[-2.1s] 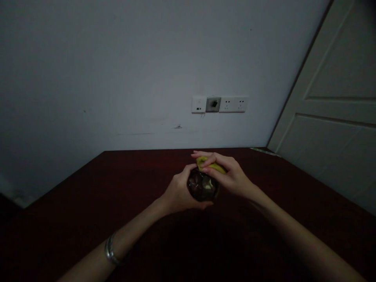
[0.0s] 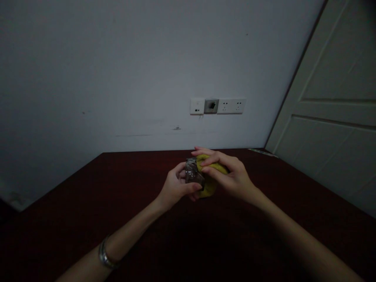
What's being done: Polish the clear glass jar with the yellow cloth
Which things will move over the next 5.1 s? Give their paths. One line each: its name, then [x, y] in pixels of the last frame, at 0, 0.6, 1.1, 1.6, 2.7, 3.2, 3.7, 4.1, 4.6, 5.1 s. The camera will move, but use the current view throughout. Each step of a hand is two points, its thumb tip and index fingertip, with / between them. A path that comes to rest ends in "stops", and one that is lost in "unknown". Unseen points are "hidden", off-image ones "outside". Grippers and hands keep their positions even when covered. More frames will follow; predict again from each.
yellow cloth: [210, 174] [200, 166] [208, 182] [204, 176] [203, 185] [199, 170] [200, 174] [204, 169] [206, 168] [209, 168]
left hand: [203, 186]/[195, 168] [205, 188]/[194, 164] [207, 194]/[194, 165] [200, 176]/[194, 167] [204, 192]/[196, 166] [203, 190]/[195, 165] [204, 194]/[196, 167] [206, 196]/[197, 164] [201, 191]/[197, 168] [199, 202]/[201, 171]
right hand: [203, 170]/[201, 170] [200, 176]/[194, 178] [201, 168]/[198, 168] [198, 190]/[198, 152] [202, 160]/[195, 156] [197, 182]/[188, 180] [195, 179]/[186, 170] [197, 171]/[190, 163] [201, 167]/[194, 160] [205, 165]/[199, 160]

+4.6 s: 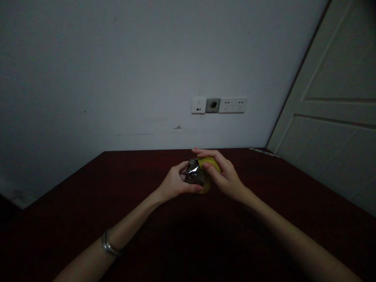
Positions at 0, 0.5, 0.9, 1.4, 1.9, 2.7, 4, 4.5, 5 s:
clear glass jar: [196, 173] [195, 179] [198, 179] [193, 160] [196, 167] [196, 169] [186, 162] stops
yellow cloth: [209, 167] [212, 167] [219, 162] [218, 159] [211, 158] [213, 159] [212, 176] [230, 215] [205, 189]
left hand: [204, 190]/[199, 167] [201, 201]/[203, 170] [197, 198]/[205, 175] [177, 147]/[204, 164] [183, 153]/[207, 173] [181, 154]/[207, 172] [170, 149]/[198, 165] [169, 148]/[199, 165] [173, 149]/[198, 167]
right hand: [203, 166]/[197, 159] [208, 164]/[202, 158] [230, 136]/[225, 136] [224, 141]/[220, 137] [201, 167]/[206, 154] [216, 147]/[214, 136] [222, 163]/[216, 162] [220, 178]/[218, 178] [204, 192]/[205, 193]

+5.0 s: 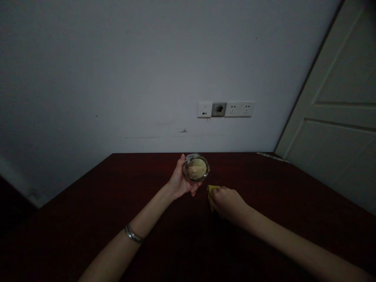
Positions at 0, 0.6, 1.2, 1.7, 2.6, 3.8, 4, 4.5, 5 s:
yellow cloth: [213, 194] [212, 192] [213, 169] [201, 170] [212, 167] [230, 172] [229, 172] [231, 175] [231, 176]
left hand: [182, 154]/[207, 173] [181, 155]/[206, 173] [184, 158]/[204, 177] [189, 158]/[208, 177] [194, 162]/[206, 178] [185, 155]/[216, 173] [181, 154]/[213, 170] stops
right hand: [213, 198]/[213, 199] [220, 196]/[212, 194] [214, 177]/[206, 158] [207, 179]/[197, 167] [218, 170]/[206, 160] [232, 166]/[216, 153] [231, 167]/[216, 154] [232, 169]/[217, 156] [230, 170]/[216, 158]

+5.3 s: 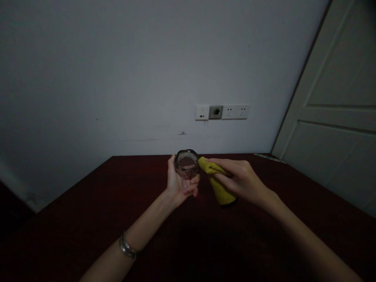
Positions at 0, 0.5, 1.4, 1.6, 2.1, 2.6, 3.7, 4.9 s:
clear glass jar: [187, 164] [185, 163] [186, 162] [188, 162] [196, 162] [196, 171] [197, 173] [190, 166]
yellow cloth: [217, 178] [215, 182] [197, 182] [193, 181] [192, 184] [202, 175] [209, 169] [215, 172]
left hand: [176, 157]/[198, 169] [170, 156]/[197, 166] [175, 154]/[191, 162] [177, 153]/[191, 163] [186, 153]/[197, 168] [191, 161]/[203, 174] [190, 163]/[204, 180] [179, 159]/[196, 174]
right hand: [216, 172]/[204, 162] [214, 177]/[201, 166] [202, 185]/[191, 178] [200, 185]/[190, 178] [199, 187]/[188, 181] [212, 179]/[199, 171] [219, 173]/[204, 165] [219, 170]/[204, 161]

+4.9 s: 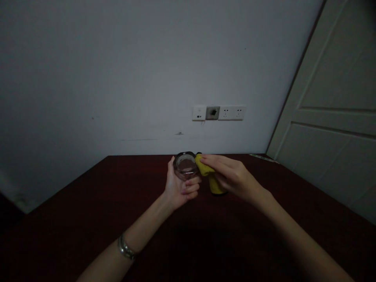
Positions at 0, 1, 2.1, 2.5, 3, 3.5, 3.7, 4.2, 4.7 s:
clear glass jar: [186, 166] [187, 166] [191, 177] [189, 175] [186, 171] [188, 168] [185, 170] [185, 169] [190, 179]
yellow cloth: [210, 172] [190, 177] [197, 166] [197, 167] [194, 172] [191, 175] [187, 171] [195, 176] [190, 173]
left hand: [175, 158]/[192, 173] [177, 158]/[193, 171] [180, 165]/[196, 181] [177, 162]/[195, 179] [177, 161]/[192, 179] [178, 160]/[193, 176] [177, 162]/[189, 179] [177, 159]/[190, 176] [182, 164]/[193, 185]
right hand: [214, 170]/[200, 161] [191, 188]/[184, 175] [201, 176]/[194, 162] [202, 178]/[196, 164] [196, 183]/[190, 172] [185, 184]/[179, 174] [186, 179]/[181, 169] [195, 186]/[187, 175] [192, 179]/[185, 169]

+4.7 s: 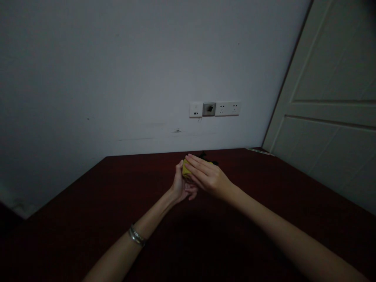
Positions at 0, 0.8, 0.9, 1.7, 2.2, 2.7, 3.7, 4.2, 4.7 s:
clear glass jar: [190, 175] [190, 165] [190, 165] [188, 167] [186, 165] [190, 171] [187, 164] [184, 165] [190, 163]
left hand: [181, 161]/[192, 180] [181, 158]/[198, 174] [179, 159]/[195, 172] [179, 158]/[194, 174] [175, 158]/[191, 173] [179, 159]/[191, 179] [178, 156]/[194, 172] [175, 156]/[190, 172] [181, 157]/[197, 174]
right hand: [191, 174]/[184, 165] [188, 185]/[181, 176] [187, 182]/[181, 172] [193, 180]/[183, 172] [199, 173]/[190, 166] [199, 168]/[189, 163] [194, 182]/[184, 175] [194, 177]/[184, 168] [188, 181]/[182, 170]

